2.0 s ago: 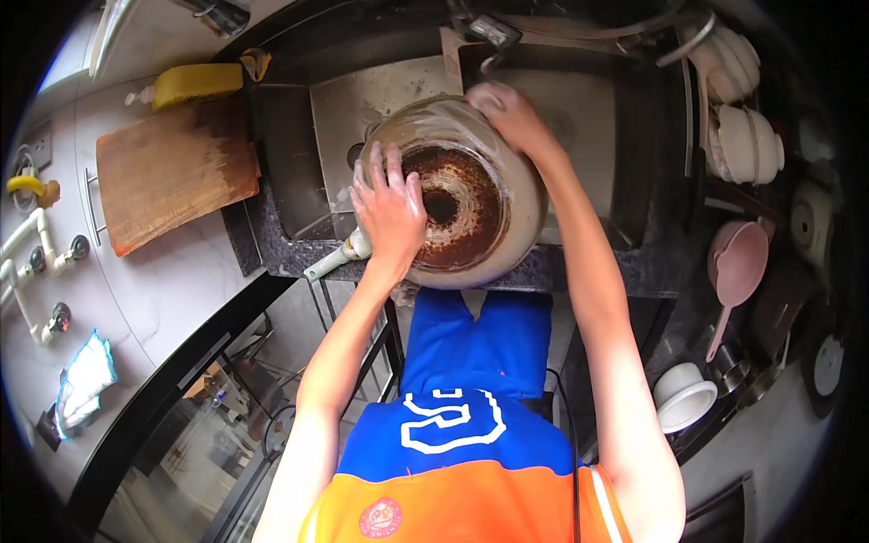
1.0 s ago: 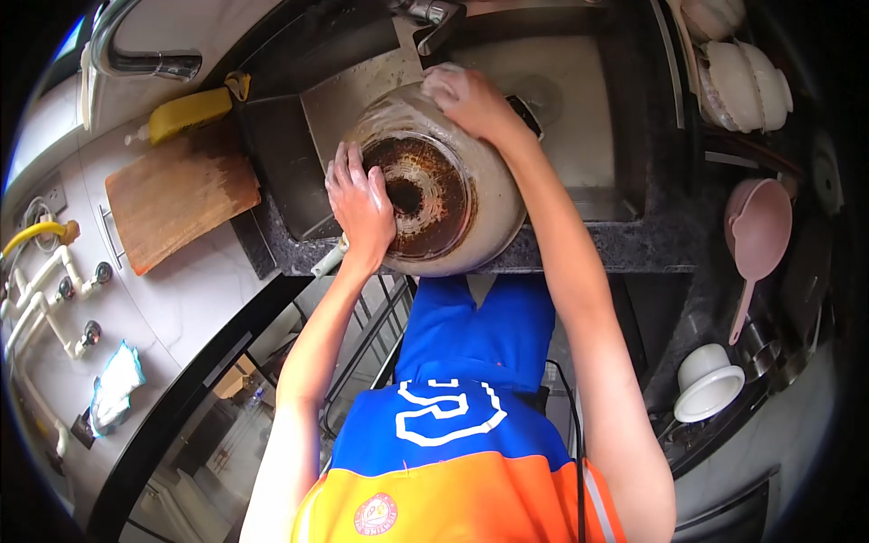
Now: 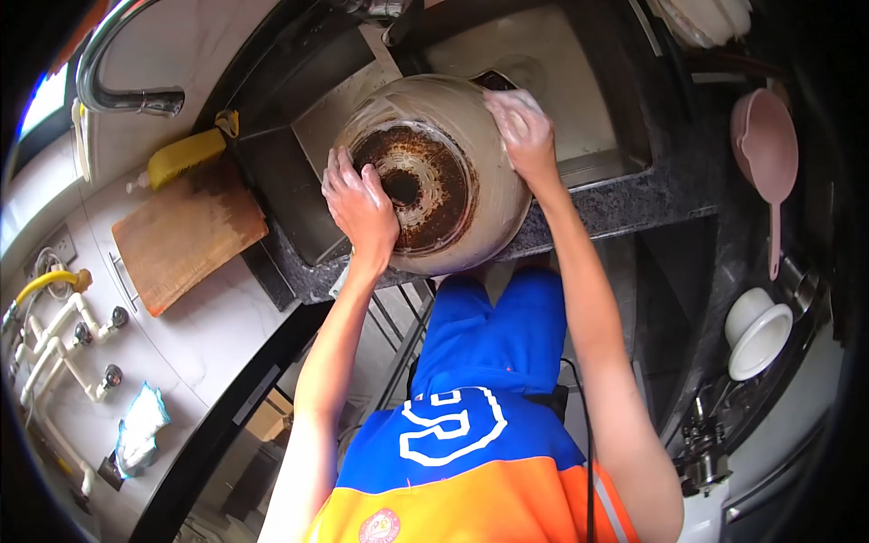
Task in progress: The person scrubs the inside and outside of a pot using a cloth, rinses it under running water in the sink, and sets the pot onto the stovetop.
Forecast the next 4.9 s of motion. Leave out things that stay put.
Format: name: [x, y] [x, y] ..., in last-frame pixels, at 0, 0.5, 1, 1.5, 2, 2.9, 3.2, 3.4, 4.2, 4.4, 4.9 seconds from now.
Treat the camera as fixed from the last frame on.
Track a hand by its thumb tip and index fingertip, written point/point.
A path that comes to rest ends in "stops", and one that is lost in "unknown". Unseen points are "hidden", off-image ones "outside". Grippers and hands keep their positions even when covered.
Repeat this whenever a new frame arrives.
cream pot with long handle and burnt base: [428, 176] [432, 180] [437, 183] [434, 186] [431, 195] [430, 199] [436, 193] [431, 198] [436, 192] [431, 186] [426, 189]
small soapy white cloth: [513, 106] [528, 125] [524, 124] [518, 167] [524, 202] [524, 217] [447, 269] [491, 235] [475, 277] [510, 238] [499, 229]
right hand: [496, 108]/[494, 105] [515, 139]/[516, 128] [509, 136]/[515, 113] [503, 170]/[514, 146] [502, 202]/[522, 186] [544, 198]/[535, 188] [419, 268]/[430, 254] [478, 224]/[493, 211] [470, 262]/[503, 257] [511, 233]/[527, 216] [497, 220]/[514, 201]

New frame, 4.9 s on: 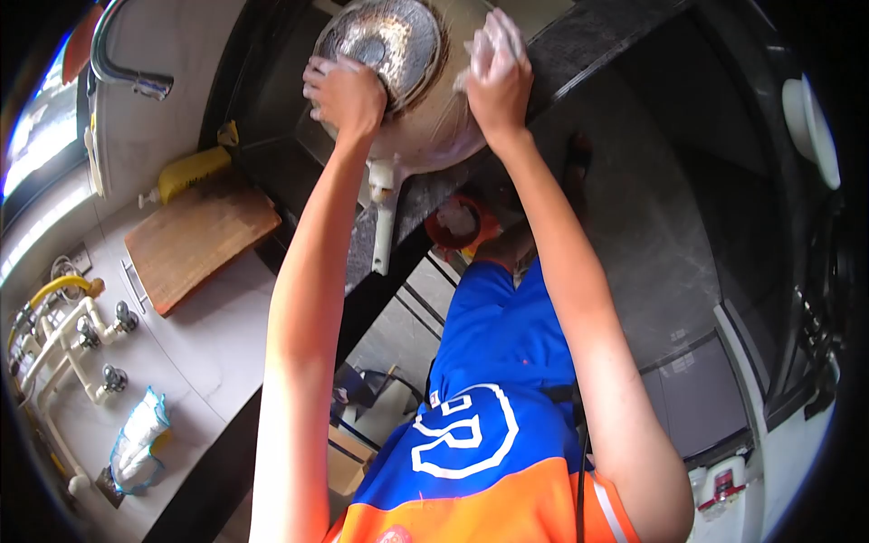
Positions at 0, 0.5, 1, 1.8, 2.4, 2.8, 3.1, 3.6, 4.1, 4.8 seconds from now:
cream pot with long handle and burnt base: [407, 79] [395, 90] [373, 103] [368, 103] [381, 94] [380, 85] [386, 83] [393, 79] stops
small soapy white cloth: [486, 57] [419, 137] [376, 182] [307, 166] [305, 144] [292, 146] [284, 77] [287, 56] [298, 48] [323, 32]
left hand: [344, 55]/[312, 62] [341, 62]/[304, 64] [402, 200]/[368, 191] [404, 199]/[375, 197] [409, 196]/[384, 197] [411, 197]/[383, 199] stops
right hand: [474, 40]/[483, 22] [414, 142]/[399, 107] [435, 172]/[389, 170] [343, 161]/[329, 150] [342, 136]/[329, 123] [342, 149]/[322, 144] [299, 76]/[307, 64] [313, 51]/[317, 47] [319, 61]/[302, 47] [375, 49]/[362, 34]

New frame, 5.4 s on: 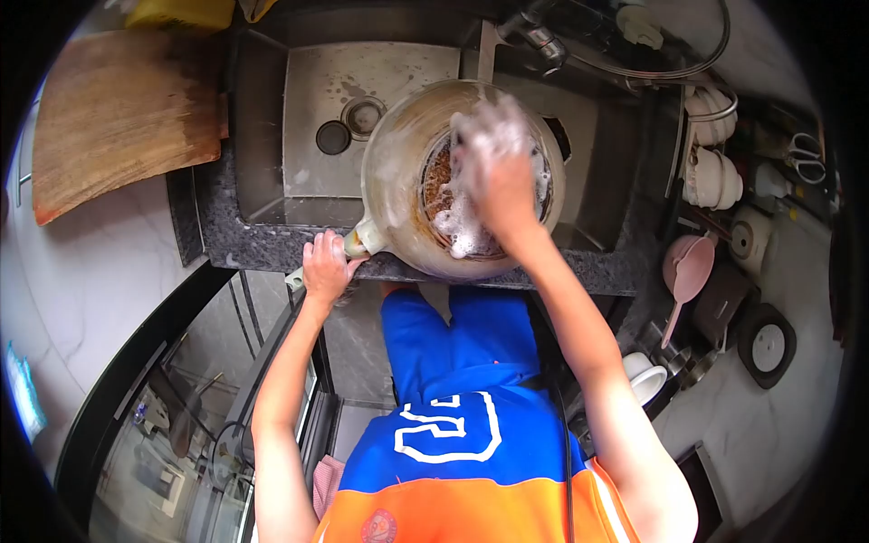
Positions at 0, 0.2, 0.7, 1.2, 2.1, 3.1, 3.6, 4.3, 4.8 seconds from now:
cream pot with long handle and burnt base: [456, 179] [458, 180] [458, 180] [451, 176] [453, 176] [423, 176] stops
small soapy white cloth: [489, 133] [438, 145] [540, 158] [533, 162] outside stops
left hand: [362, 256]/[338, 236] [363, 258]/[340, 238] [362, 260]/[339, 240] [363, 259]/[339, 240] [357, 265]/[340, 242] [311, 61]/[314, 60] outside outside [299, 46]/[310, 39]
right hand: [462, 150]/[462, 119] [428, 178]/[414, 147] [522, 168]/[521, 134] [523, 149]/[529, 115] [403, 5]/[403, 9] outside outside outside [293, 11]/[305, 37]

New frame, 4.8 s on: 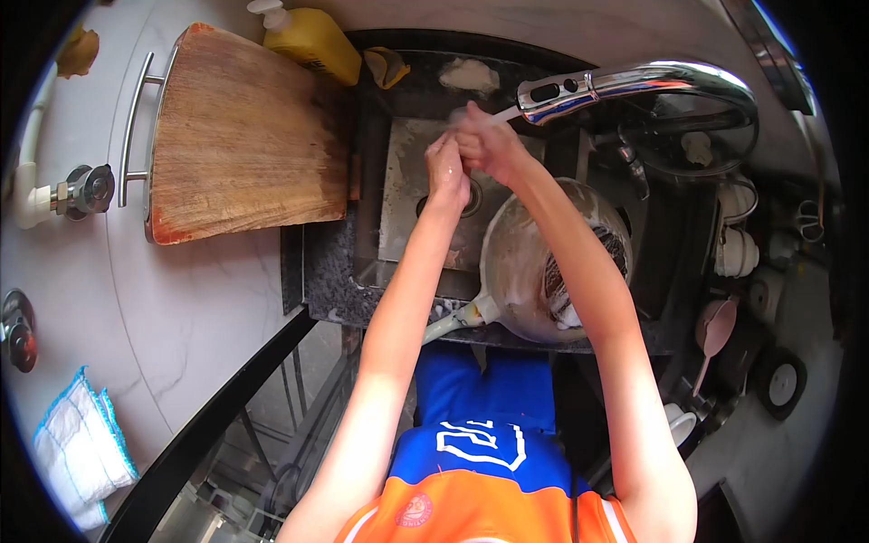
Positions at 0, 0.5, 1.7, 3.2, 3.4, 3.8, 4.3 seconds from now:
cream pot with long handle and burnt base: [543, 265] [543, 265] [556, 265] [456, 209] [452, 211] [445, 205] [468, 178]
chrome gooseneck faucet: [659, 77] [659, 77] [677, 88] [674, 107] stops
left hand: [454, 135]/[467, 132] [459, 140]/[475, 143] [451, 302]/[457, 274] [386, 294]/[377, 281] [385, 295]/[374, 284] [382, 296]/[370, 285] [393, 266]/[384, 255]
right hand: [463, 104]/[478, 136] [474, 105]/[459, 122] [634, 100]/[557, 84] [519, 165]/[520, 142] [446, 144]/[447, 119] [506, 111]/[512, 106] [563, 94]/[545, 99]

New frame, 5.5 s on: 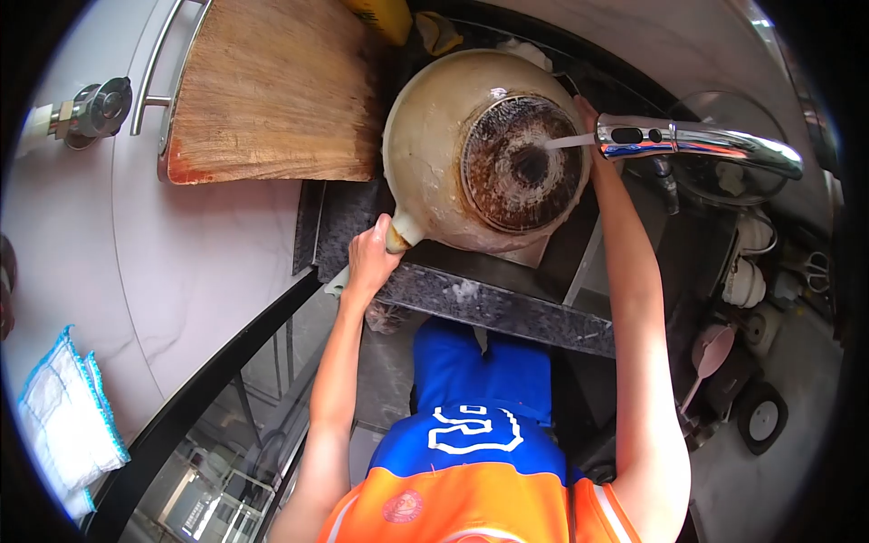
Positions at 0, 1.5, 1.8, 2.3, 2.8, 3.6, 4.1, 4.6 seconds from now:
cream pot with long handle and burnt base: [486, 152] [506, 192] [501, 177] [478, 197] [453, 222] [474, 200] [510, 212] [576, 239]
left hand: [404, 241]/[390, 228] [420, 270]/[410, 258] [411, 266]/[404, 253] [392, 294]/[383, 279] [367, 330]/[356, 319] [362, 320]/[365, 319] [376, 311]/[380, 288] [407, 246]/[419, 231]
right hand: [599, 101]/[584, 94] [593, 131]/[577, 133] [587, 118]/[562, 120] [567, 138]/[554, 137] [544, 155]/[530, 151] [575, 98]/[532, 111] [578, 132]/[569, 129] [678, 229]/[675, 214]

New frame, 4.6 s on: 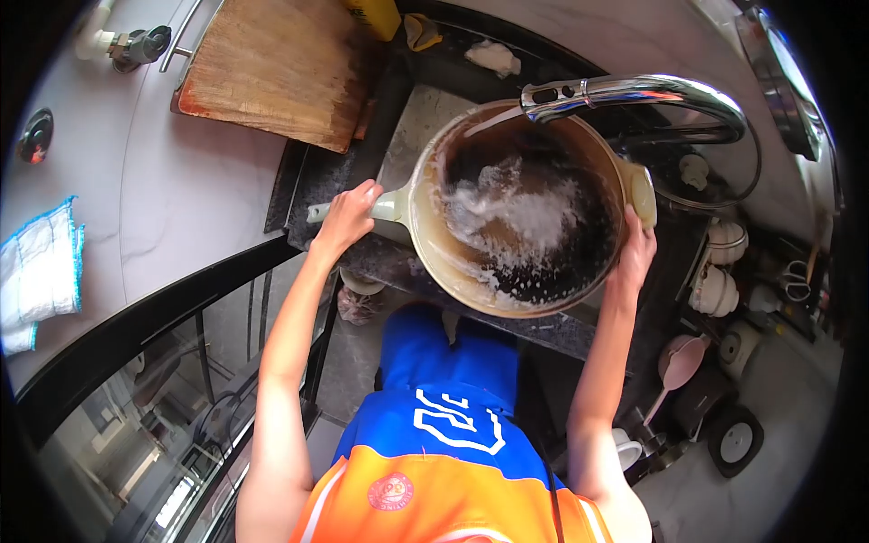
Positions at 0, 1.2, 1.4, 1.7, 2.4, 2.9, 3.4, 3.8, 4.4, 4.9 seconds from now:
cream pot with long handle and burnt base: [519, 209] [596, 257] [582, 244] [563, 213] [540, 203] [531, 244] [461, 210] [404, 165] [409, 185] [469, 215]
left hand: [365, 208]/[376, 195] [477, 147]/[502, 134] [458, 142]/[473, 135] [430, 113]/[443, 104] [381, 123]/[388, 109] [356, 211]/[365, 201] [281, 243]/[281, 231] [239, 211]/[238, 194] [230, 187]/[231, 174] [299, 233]/[305, 226]
right hand: [626, 207]/[626, 196] [666, 351]/[672, 343] [654, 337]/[662, 327] [641, 298]/[648, 287] [618, 254]/[616, 241] [630, 245]/[625, 237] [560, 189]/[551, 186] [503, 143]/[504, 132] [499, 143]/[512, 146] [544, 153]/[549, 168]

